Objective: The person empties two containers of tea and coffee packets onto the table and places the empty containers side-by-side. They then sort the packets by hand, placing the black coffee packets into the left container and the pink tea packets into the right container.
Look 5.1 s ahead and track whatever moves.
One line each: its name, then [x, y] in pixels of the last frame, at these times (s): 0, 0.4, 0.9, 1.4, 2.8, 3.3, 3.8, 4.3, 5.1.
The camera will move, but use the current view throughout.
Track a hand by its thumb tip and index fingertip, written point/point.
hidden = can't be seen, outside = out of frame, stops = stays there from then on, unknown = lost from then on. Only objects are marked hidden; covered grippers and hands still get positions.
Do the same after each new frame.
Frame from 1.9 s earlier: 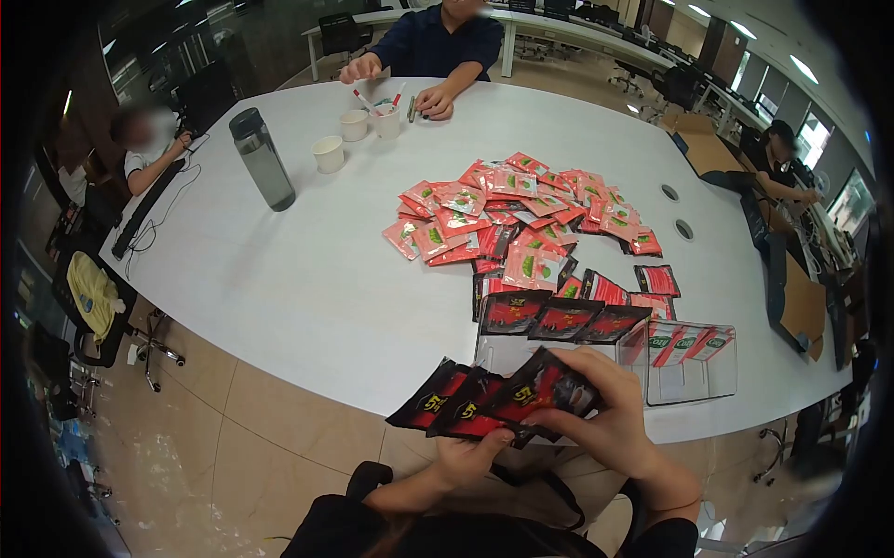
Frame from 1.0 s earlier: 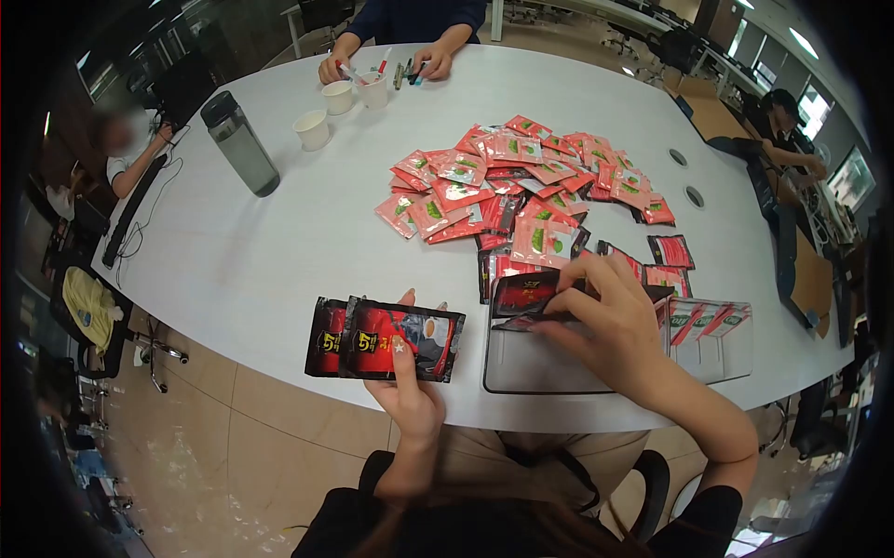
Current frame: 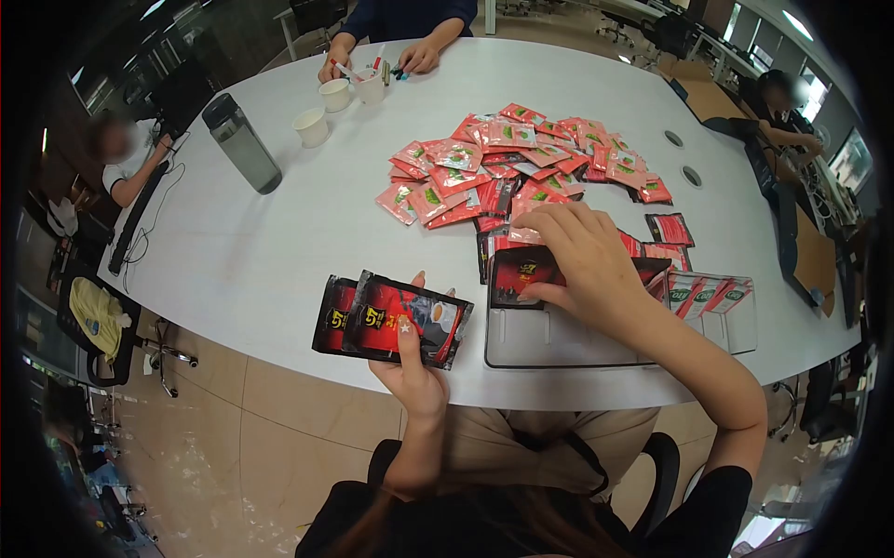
black coffee packet: [407, 321] [451, 344] [621, 307] [579, 282] stops
black coffee packet: [335, 315] [379, 360] [428, 363] [453, 360] [629, 282] stops
left hand: [397, 319]/[382, 283] [446, 363]/[401, 332] [445, 371]/[439, 317] [472, 363]/[462, 308] unknown
right hand: [533, 294]/[522, 225] [533, 352]/[538, 276] [654, 309]/[661, 296] [599, 283]/[614, 255] [653, 294]/[661, 278] [643, 289]/[664, 254] [644, 287]/[660, 248] [645, 286]/[656, 243] [649, 181]/[647, 155]

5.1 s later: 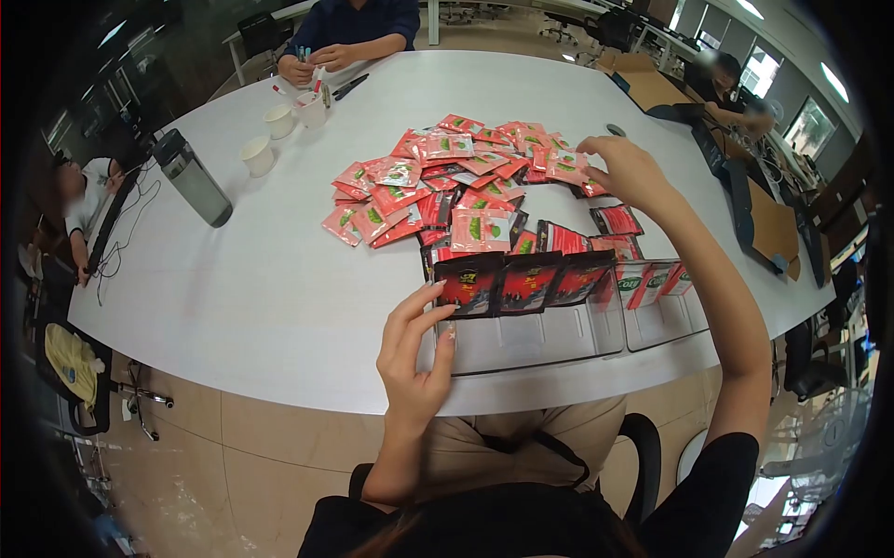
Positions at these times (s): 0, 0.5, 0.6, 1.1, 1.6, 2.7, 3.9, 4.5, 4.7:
pink tea packet: hidden hidden hidden hidden hidden hidden [589, 383] [697, 328] [656, 294]
left hand: [451, 330]/[450, 308] [451, 331]/[451, 309] [452, 332]/[453, 310] [453, 333]/[453, 311] [454, 333]/[454, 311] [453, 334]/[453, 311] [588, 399]/[604, 359] [595, 399]/[612, 369] [596, 397]/[612, 368]
right hand: [588, 176]/[584, 151] [568, 186]/[561, 165] [562, 179]/[555, 163] [576, 145]/[577, 146] [557, 149]/[541, 132] [569, 172]/[578, 171] [597, 396]/[660, 346] [680, 342]/[701, 336] [662, 312]/[675, 302]

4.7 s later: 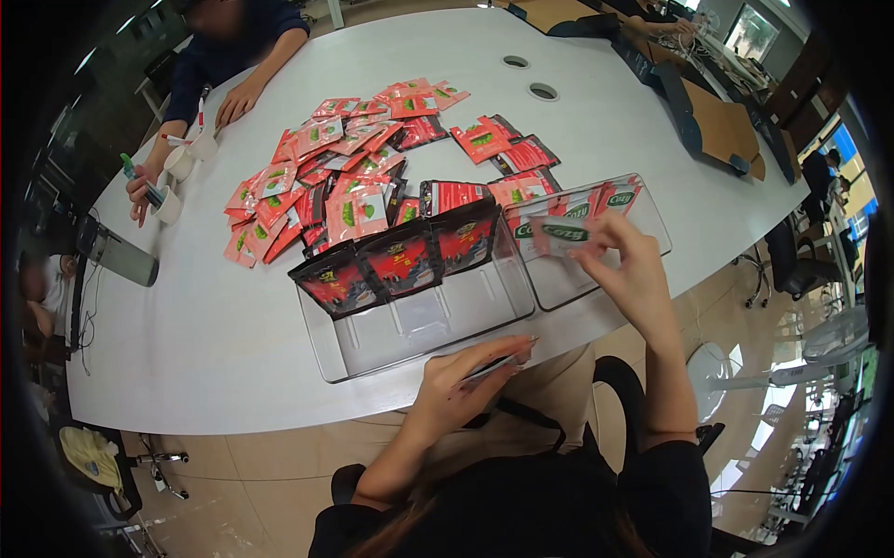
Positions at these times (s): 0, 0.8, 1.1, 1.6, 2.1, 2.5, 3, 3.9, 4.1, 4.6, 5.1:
pink tea packet: [566, 234] [538, 228] [546, 230] [534, 230] stops
pink tea packet: [492, 367] [505, 373] [503, 373] [505, 365] [502, 358] [537, 321] [581, 224] stops
pink tea packet: hidden hidden hidden hidden hidden [475, 363] [482, 364] [499, 369] [493, 371] [575, 300] [620, 202]
right hand: [580, 254]/[594, 238] [536, 254]/[561, 256] [542, 253]/[564, 257] [537, 256]/[546, 254] [550, 284]/[553, 270] [573, 298]/[571, 279] [605, 224]/[604, 211] [586, 250]/[587, 245] [589, 254]/[593, 242] [623, 294]/[619, 273] [640, 206]/[643, 191]

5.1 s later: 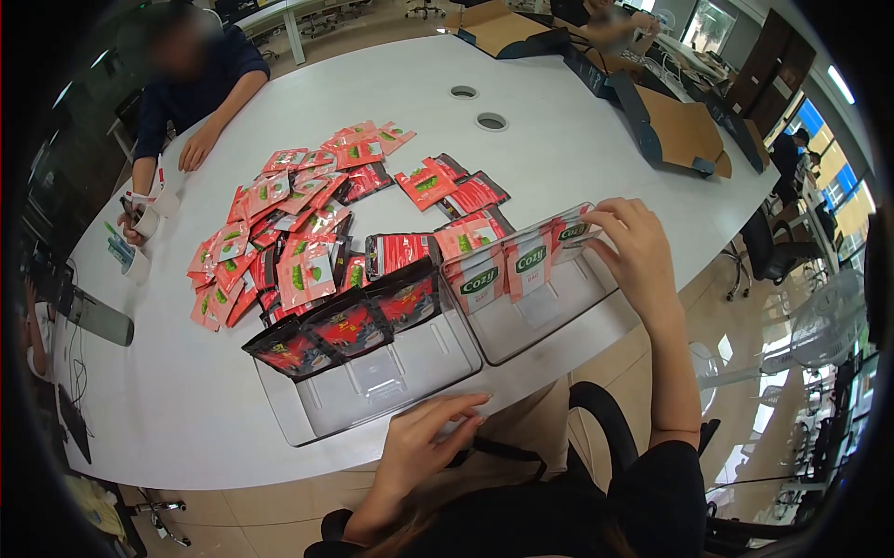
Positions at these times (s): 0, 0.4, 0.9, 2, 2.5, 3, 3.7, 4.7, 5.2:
small clear plastic container: [534, 283] [530, 284] [529, 284] [521, 283] [494, 304] stops
pink tea packet: [426, 183] [426, 183] [426, 183] [426, 183] [426, 183] [425, 187] hidden [399, 127] [391, 122]
pink tea packet: [395, 137] [395, 137] [395, 137] [395, 137] [395, 137] [395, 137] [377, 135] [400, 131] [384, 126]
left hand: [479, 420]/[483, 393] [480, 422]/[485, 396] [481, 422]/[483, 397] [285, 452]/[232, 405] [293, 409]/[245, 365] [294, 409]/[248, 366] [293, 412]/[253, 365] [299, 413]/[253, 367] [301, 414]/[258, 370]
right hand: [591, 240]/[593, 225] [563, 308]/[550, 275] [560, 308]/[544, 281] [475, 371]/[483, 338] [424, 270]/[413, 254] [361, 218]/[362, 203] [358, 150]/[357, 145] [387, 141]/[372, 124] [364, 165]/[363, 152]

